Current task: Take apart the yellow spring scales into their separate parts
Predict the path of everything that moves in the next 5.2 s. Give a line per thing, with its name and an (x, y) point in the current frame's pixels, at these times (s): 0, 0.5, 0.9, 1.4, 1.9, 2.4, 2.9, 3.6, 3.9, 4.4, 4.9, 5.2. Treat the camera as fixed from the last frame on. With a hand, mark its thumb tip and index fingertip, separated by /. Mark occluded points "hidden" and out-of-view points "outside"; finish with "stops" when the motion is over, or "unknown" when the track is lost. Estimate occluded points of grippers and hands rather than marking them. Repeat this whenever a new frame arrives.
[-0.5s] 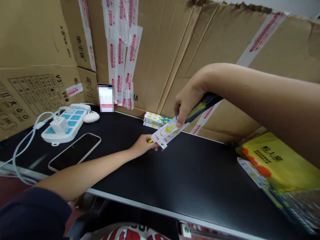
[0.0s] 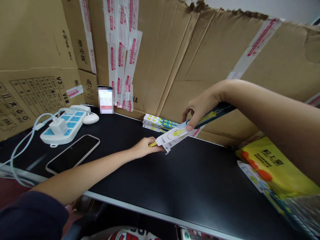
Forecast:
long white and teal box: (193, 122) (182, 116) (188, 126) (182, 149) (179, 158) (180, 160) (178, 159) (178, 157) (191, 158) (211, 148) (177, 165) (201, 158)
long white and teal box: (194, 127) (185, 121) (190, 130) (185, 160) (178, 170) (180, 170) (183, 175) (183, 175) (183, 175) (183, 175) (174, 175) (198, 164)
yellow spring scale: hidden hidden hidden hidden hidden hidden (163, 154) (158, 153) (155, 150) (154, 149) (145, 147) (155, 147)
yellow spring scale: (153, 144) (150, 142) (152, 151) (144, 162) (146, 168) (146, 168) (146, 168) (146, 168) (146, 168) (148, 167) (149, 159) (164, 154)
left hand: (163, 150)/(162, 147) (158, 145)/(160, 142) (158, 158)/(165, 149) (158, 166)/(166, 147) (157, 155)/(165, 159) (160, 160)/(160, 164) (155, 152)/(154, 153) (146, 149)/(140, 152) (132, 150)/(130, 150) (151, 175)/(154, 156) (148, 163)/(146, 156) (154, 157)/(153, 153)
right hand: (173, 110)/(189, 122) (157, 91)/(172, 104) (173, 119)/(184, 125) (193, 164)/(175, 148) (186, 178)/(172, 155) (175, 162)/(172, 159) (180, 162)/(178, 157) (187, 165)/(186, 158) (200, 165)/(198, 158) (215, 158)/(215, 154) (181, 202)/(176, 161) (208, 173)/(206, 155)

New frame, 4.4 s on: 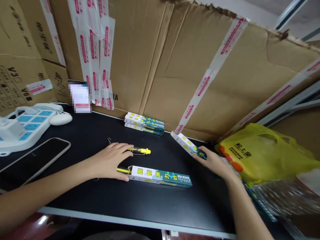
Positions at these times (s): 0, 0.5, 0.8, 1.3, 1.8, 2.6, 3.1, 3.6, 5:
long white and teal box: (190, 146) (155, 166) (181, 156) (193, 142) (205, 154) (205, 154) (205, 154) (205, 154) hidden
long white and teal box: (161, 177) (152, 176) (178, 162) (190, 144) (200, 155) (200, 155) (200, 155) (200, 155) hidden
pair of white and teal boxes: (145, 121) (145, 121) (145, 121) (145, 121) (141, 121) (155, 161) (154, 165) (156, 165) hidden
yellow spring scale: (133, 150) (124, 148) (136, 148) (137, 144) (141, 137) (137, 136) stops
yellow spring scale: (122, 171) (125, 162) (143, 155) (146, 152) (148, 146) (146, 145) stops
left hand: (128, 179)/(133, 158) (126, 166)/(124, 159) (133, 158)/(133, 154) (142, 155)/(143, 150) (140, 148)/(145, 140) (138, 162)/(137, 152) (138, 156)/(136, 155) (126, 157)/(137, 151) (135, 159)/(136, 148)
right hand: (194, 155)/(195, 151) (158, 206)/(154, 162) (187, 170)/(186, 152) (183, 141)/(189, 131) (145, 129)/(149, 121) (162, 173)/(164, 158) (163, 175)/(164, 161) (172, 172)/(166, 157) unknown

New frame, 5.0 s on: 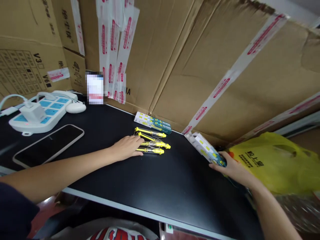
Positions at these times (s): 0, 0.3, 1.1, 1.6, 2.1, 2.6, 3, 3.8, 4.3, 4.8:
pair of white and teal boxes: hidden (206, 145) (215, 154) stops
pair of white and teal boxes: (153, 123) (153, 123) (148, 121) (168, 136) (168, 152) (166, 153) (166, 153) (168, 124) (170, 123) (179, 137)
yellow spring scale: (149, 151) (150, 150) (155, 147) (152, 138) (149, 131) stops
left hand: (143, 153)/(144, 143) (145, 149)/(152, 138) (151, 148)/(156, 137) (150, 138)/(155, 131) (146, 145)/(148, 143) (145, 147)/(148, 146) (140, 146)/(147, 148) (146, 153)/(148, 139) (148, 152)/(146, 144) (141, 150)/(143, 149)

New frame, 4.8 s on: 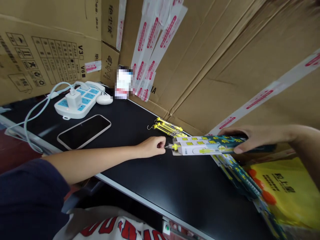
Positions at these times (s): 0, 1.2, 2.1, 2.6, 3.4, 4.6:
pair of white and teal boxes: (213, 145) (199, 168) (192, 165) (200, 168) hidden (251, 166)
yellow spring scale: hidden hidden (161, 144) (174, 149) (168, 141) (173, 133)
yellow spring scale: (174, 147) (162, 162) (162, 162) (173, 154) (174, 152) (173, 140)
left hand: (163, 150)/(165, 149) (161, 152)/(174, 152) (161, 145)/(160, 148) (171, 158)/(176, 150) (162, 150)/(162, 145) (162, 139)/(166, 134)
right hand: (221, 141)/(214, 129) (207, 186)/(198, 165) (200, 183)/(196, 162) (208, 186)/(205, 167) unknown

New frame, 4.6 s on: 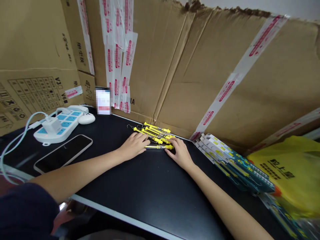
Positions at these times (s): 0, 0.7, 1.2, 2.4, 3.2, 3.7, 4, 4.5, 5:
yellow spring scale: (156, 147) (157, 144) (148, 154) (146, 156) (147, 162) stops
left hand: (146, 148)/(149, 142) (153, 161)/(154, 158) (154, 160)/(161, 154) (154, 162)/(158, 158) (154, 167)/(160, 163) stops
right hand: (167, 150)/(167, 141) (168, 153)/(170, 150) (161, 162)/(164, 160) (164, 164)/(165, 165) (165, 167)/(167, 171) (165, 167)/(166, 171) (164, 169)/(165, 170) stops

